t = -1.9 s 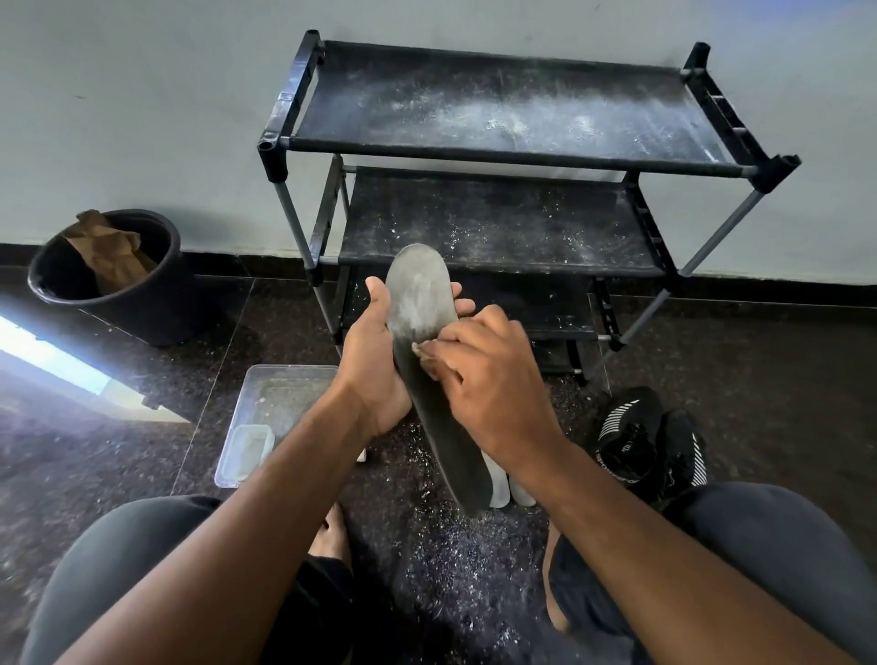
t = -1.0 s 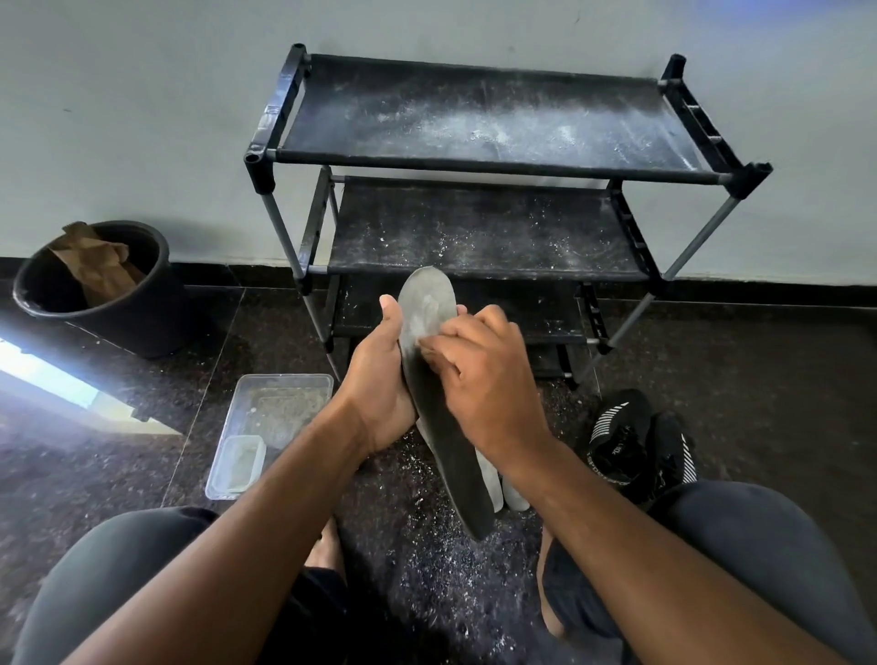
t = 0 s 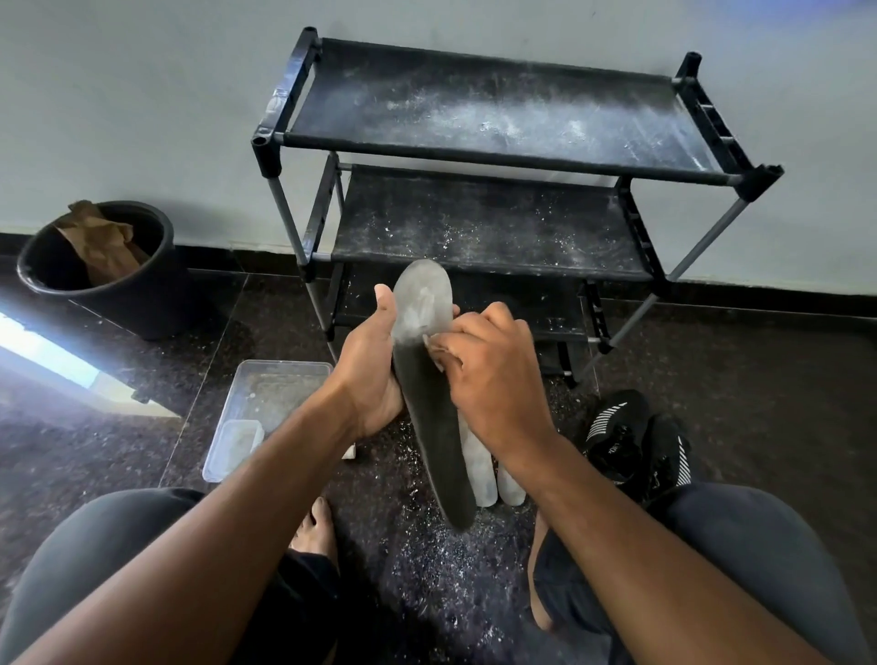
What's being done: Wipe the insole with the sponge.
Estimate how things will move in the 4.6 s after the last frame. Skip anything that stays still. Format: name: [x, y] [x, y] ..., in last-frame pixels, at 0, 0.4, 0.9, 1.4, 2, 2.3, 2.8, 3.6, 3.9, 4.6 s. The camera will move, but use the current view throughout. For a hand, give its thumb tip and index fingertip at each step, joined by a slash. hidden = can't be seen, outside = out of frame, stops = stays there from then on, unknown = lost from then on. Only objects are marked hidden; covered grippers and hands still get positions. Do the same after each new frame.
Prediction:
dark grey insole: [430, 395] [428, 410] [434, 412] [434, 412] [421, 408] [405, 391] [407, 391] [428, 403] [423, 400] [439, 410]
small beige sponge piece: [429, 341] [431, 344] [457, 321] [445, 325] [438, 333] [412, 364] [423, 349] [429, 340] [419, 341] [446, 325]
left hand: [382, 287]/[449, 320] [393, 292]/[451, 332] [401, 293]/[450, 331] [399, 293]/[458, 330] [391, 281]/[429, 325] [369, 282]/[422, 321] [355, 278]/[405, 312] [388, 278]/[422, 319] [387, 284]/[429, 322] [395, 290]/[446, 325]
right hand: [435, 345]/[435, 353] [434, 347]/[433, 354] [461, 323]/[460, 328] [445, 331]/[445, 333] [440, 334]/[444, 342] [415, 367]/[416, 366] [426, 350]/[429, 359] [434, 343]/[436, 349] [429, 347]/[426, 343] [452, 333]/[447, 327]

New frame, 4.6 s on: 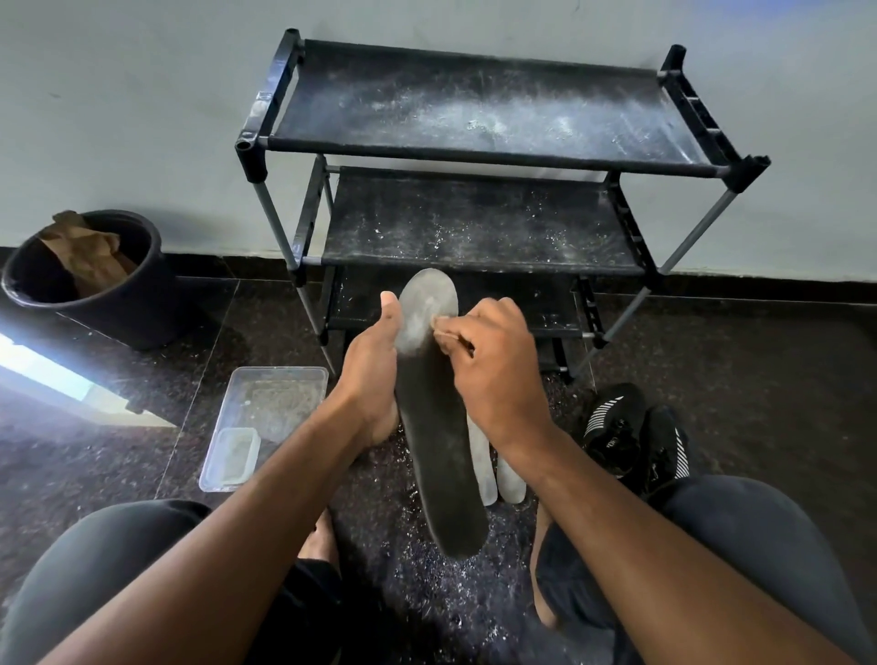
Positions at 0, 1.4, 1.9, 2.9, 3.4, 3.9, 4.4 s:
dark grey insole: [434, 411] [420, 420] [419, 423] [432, 428] [429, 432] [429, 433] [420, 439]
small beige sponge piece: [438, 326] [402, 349] [405, 347] [430, 333] [440, 331] [432, 335] [431, 337]
left hand: [386, 292]/[440, 326] [361, 287]/[446, 324] [361, 283]/[448, 325] [387, 296]/[461, 343] [396, 298]/[471, 311] [391, 297]/[464, 310] [399, 294]/[481, 330]
right hand: [445, 334]/[440, 328] [409, 359]/[404, 350] [411, 356]/[410, 351] [438, 332]/[431, 332] [444, 330]/[439, 337] [434, 339]/[436, 349] [435, 338]/[434, 343]

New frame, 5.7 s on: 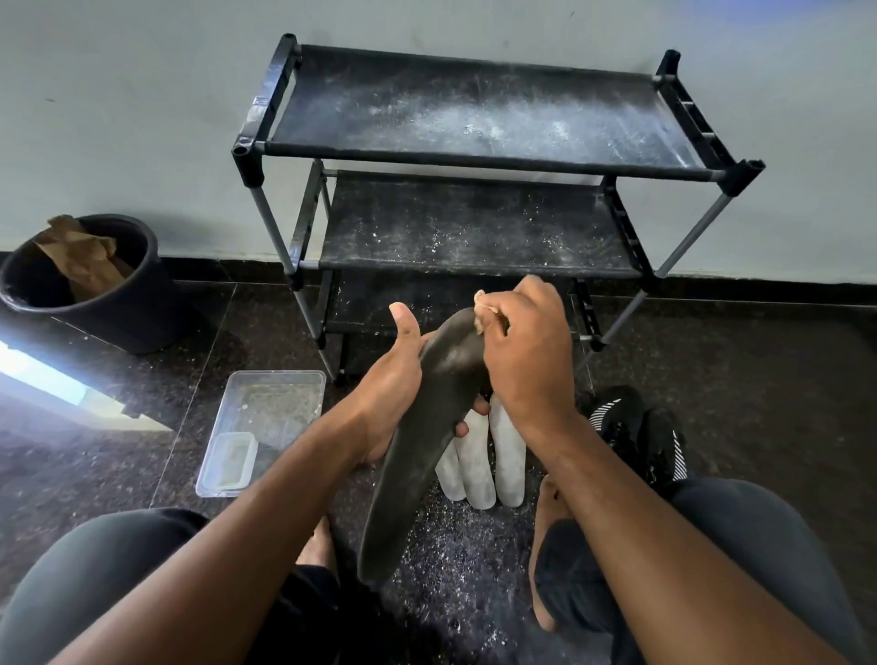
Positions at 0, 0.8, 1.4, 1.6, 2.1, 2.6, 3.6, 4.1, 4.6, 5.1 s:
small beige sponge piece: [480, 310] [476, 308] [406, 349] [449, 324] [445, 329] [459, 317] [458, 320] [471, 312] [409, 342] [436, 332]
left hand: [410, 301]/[488, 346] [406, 299]/[492, 350] [382, 296]/[465, 377] [382, 296]/[484, 355] [384, 293]/[489, 353] [386, 291]/[487, 340] [382, 286]/[485, 341] [391, 291]/[493, 351] [388, 296]/[474, 365] [380, 289]/[472, 348]
right hand: [484, 303]/[482, 314] [482, 308]/[472, 307] [412, 347]/[405, 353] [450, 317]/[447, 313] [445, 328]/[442, 327] [462, 320]/[458, 319] [462, 324]/[458, 326] [476, 311]/[469, 322] [423, 339]/[419, 342] [445, 334]/[442, 346]

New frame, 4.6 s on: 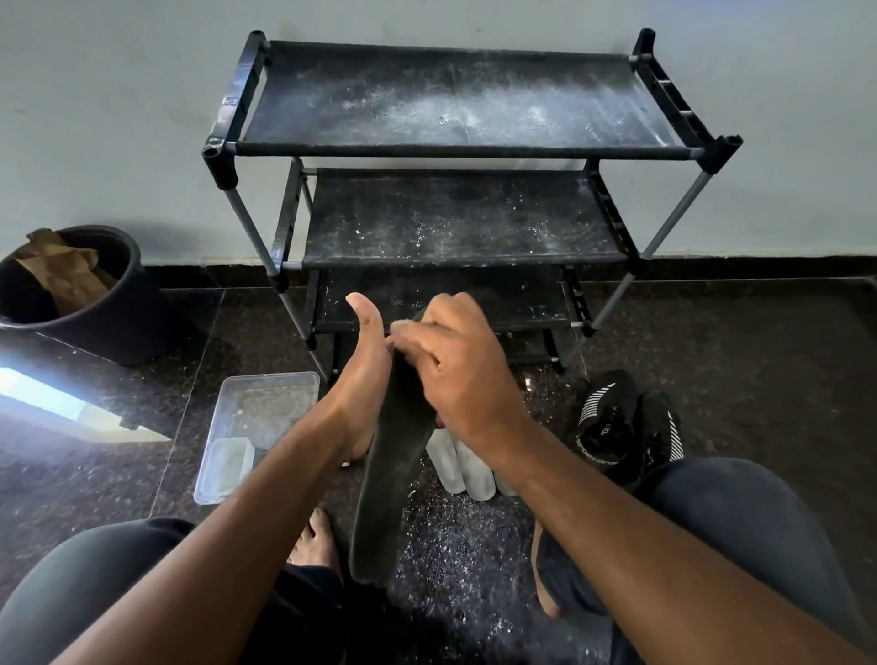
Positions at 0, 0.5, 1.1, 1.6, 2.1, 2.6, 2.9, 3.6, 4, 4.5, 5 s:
dark grey insole: [397, 441] [401, 432] [399, 426] [402, 420] [400, 423] [398, 420] [402, 431] [404, 437] [406, 455] [403, 458] [408, 447]
small beige sponge piece: [393, 337] [420, 325] [413, 335] [433, 324] [430, 324] [421, 328] [456, 306] [459, 320] [404, 326] [415, 321] [456, 305]
left hand: [369, 291]/[461, 356] [361, 285]/[457, 339] [358, 288]/[440, 339] [362, 285]/[442, 335] [370, 285]/[441, 345] [364, 285]/[430, 339] [399, 293]/[465, 358] [401, 299]/[467, 362] [393, 308]/[455, 363] [370, 299]/[469, 353] [371, 294]/[483, 344]
right hand: [407, 333]/[403, 337] [429, 327]/[427, 339] [418, 332]/[417, 343] [440, 318]/[440, 336] [433, 326]/[433, 339] [426, 336]/[425, 342] [459, 302]/[457, 303] [466, 316]/[456, 329] [411, 336]/[410, 333] [420, 334]/[416, 317] [458, 310]/[454, 308]

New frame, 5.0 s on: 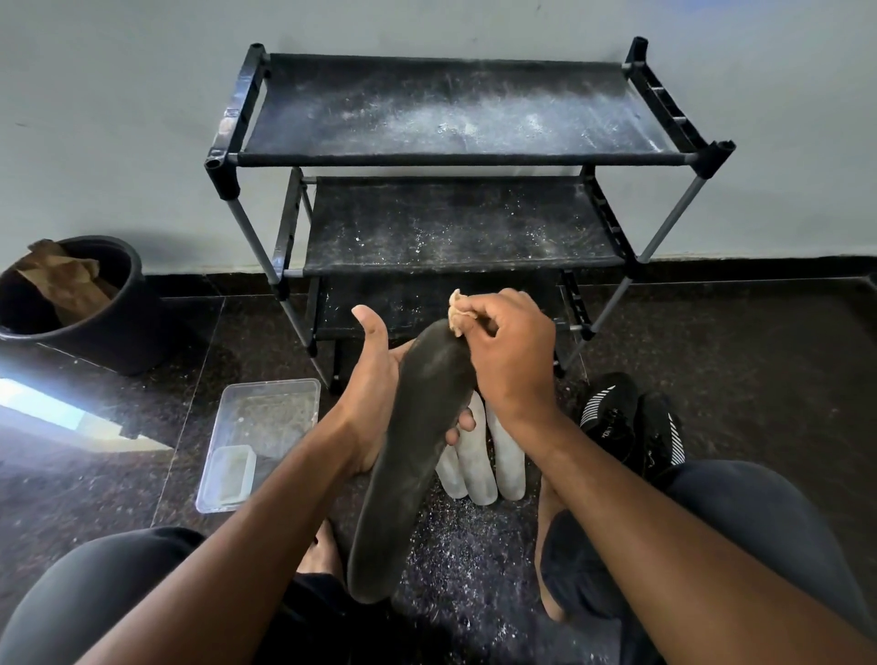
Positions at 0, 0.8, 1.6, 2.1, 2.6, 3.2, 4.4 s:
dark grey insole: [411, 452] [401, 445] [406, 441] [404, 441] [403, 432] [401, 432] [405, 448]
small beige sponge piece: [456, 311] [434, 328] [428, 343] [430, 341] [452, 326] [439, 344] [430, 333]
left hand: [373, 301]/[484, 349] [358, 297]/[459, 337] [370, 296]/[453, 341] [370, 298]/[457, 337] [380, 300]/[459, 361] [388, 300]/[451, 367] [389, 306]/[468, 367]
right hand: [458, 316]/[455, 314] [430, 337]/[441, 338] [431, 365]/[421, 352] [444, 350]/[426, 344] [455, 326]/[445, 325] [446, 336]/[439, 347] [432, 328]/[428, 334]

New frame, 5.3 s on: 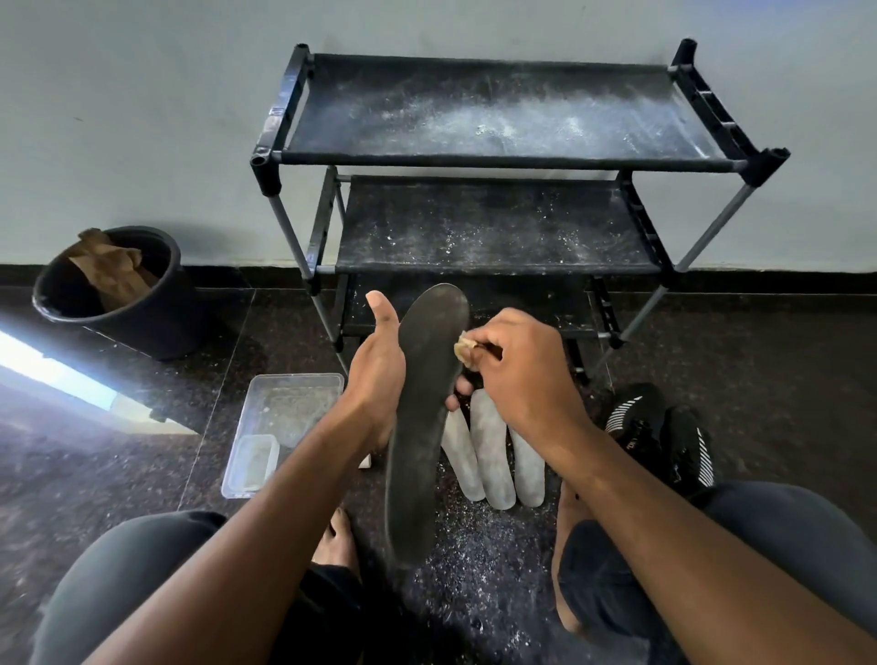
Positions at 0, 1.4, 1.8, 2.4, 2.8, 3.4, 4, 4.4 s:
dark grey insole: [419, 420] [448, 373] [413, 357] [421, 347] [384, 320] [429, 342] [437, 340] [445, 349]
small beige sponge piece: [466, 351] [468, 329] [438, 351] [437, 364] [401, 413] [438, 359] [419, 376] [422, 375]
left hand: [383, 283]/[462, 350] [399, 299]/[455, 321] [371, 289]/[441, 317] [380, 285]/[454, 311] [341, 283]/[425, 286] [376, 287]/[463, 321] [395, 289]/[479, 322] [410, 303]/[487, 329]
right hand: [479, 346]/[477, 355] [474, 327]/[470, 326] [443, 346]/[438, 343] [441, 359]/[436, 356] [407, 404]/[403, 406] [451, 345]/[446, 353] [422, 364]/[415, 366] [427, 358]/[418, 362]

